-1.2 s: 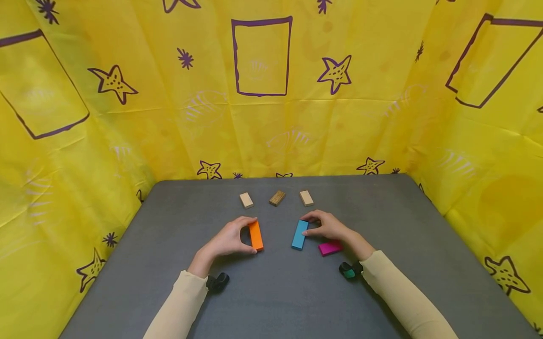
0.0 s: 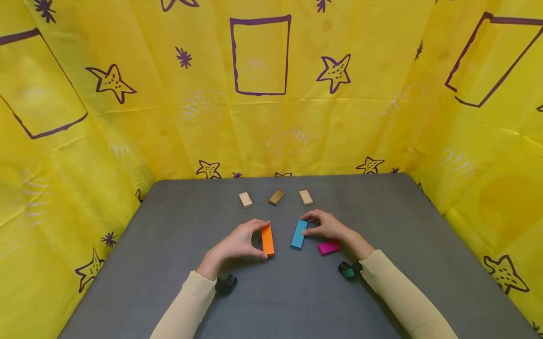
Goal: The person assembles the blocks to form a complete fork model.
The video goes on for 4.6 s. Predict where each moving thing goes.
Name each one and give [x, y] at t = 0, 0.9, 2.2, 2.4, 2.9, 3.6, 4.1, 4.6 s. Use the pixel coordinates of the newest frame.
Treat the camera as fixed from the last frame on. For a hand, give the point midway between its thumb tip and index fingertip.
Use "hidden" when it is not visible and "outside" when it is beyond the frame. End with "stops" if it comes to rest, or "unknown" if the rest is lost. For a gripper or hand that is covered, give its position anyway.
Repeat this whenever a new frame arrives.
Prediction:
orange block: [267, 240] [273, 244] [277, 246] stops
left hand: [265, 241] [272, 245] [276, 247] [276, 247] [276, 248] [277, 247] [276, 251] [277, 254]

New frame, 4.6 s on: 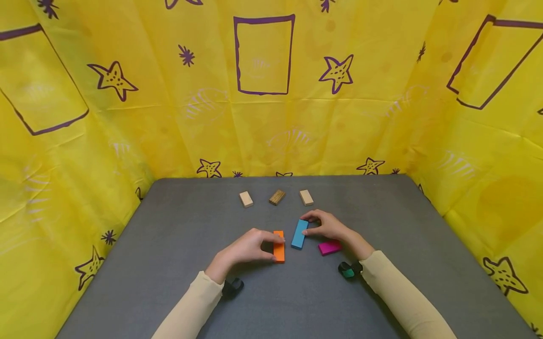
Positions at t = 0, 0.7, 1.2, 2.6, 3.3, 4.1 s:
right hand: [299, 228] [300, 227] [298, 226] [305, 230] [312, 230] [308, 225]

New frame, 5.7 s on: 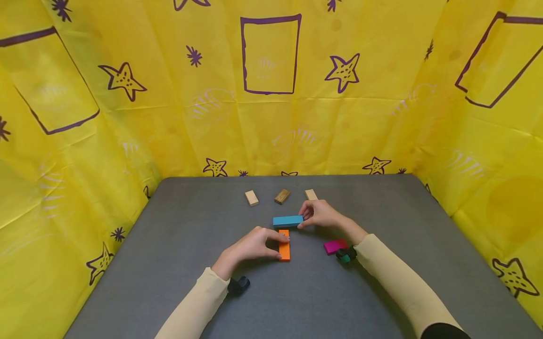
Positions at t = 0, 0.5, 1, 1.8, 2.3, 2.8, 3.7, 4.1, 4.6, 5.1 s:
right hand: [297, 223] [293, 225] [293, 226] [292, 228] [292, 228] [292, 228] [292, 228] [293, 227] [306, 225] [319, 232]

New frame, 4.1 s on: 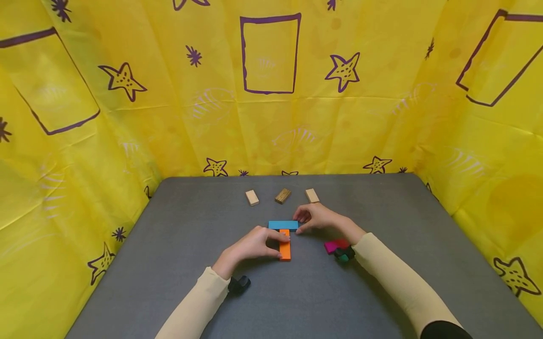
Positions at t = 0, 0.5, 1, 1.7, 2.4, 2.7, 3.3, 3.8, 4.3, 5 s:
magenta block: [337, 246] [337, 246] [337, 246] [336, 246] [335, 246] [333, 247] [334, 248] [331, 249] [330, 250] [324, 252]
right hand: [294, 227] [306, 225] [319, 232] [334, 242] [336, 242] [333, 242] [332, 246] [329, 253] [328, 254] [322, 256]

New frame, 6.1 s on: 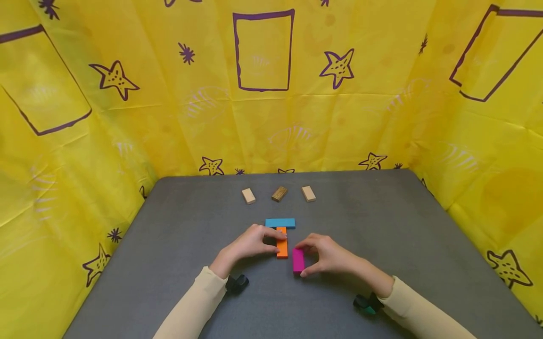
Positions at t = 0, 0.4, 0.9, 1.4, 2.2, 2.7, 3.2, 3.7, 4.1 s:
magenta block: [299, 261] [292, 266] [286, 269] stops
right hand: [295, 265] [288, 270] [283, 273] stops

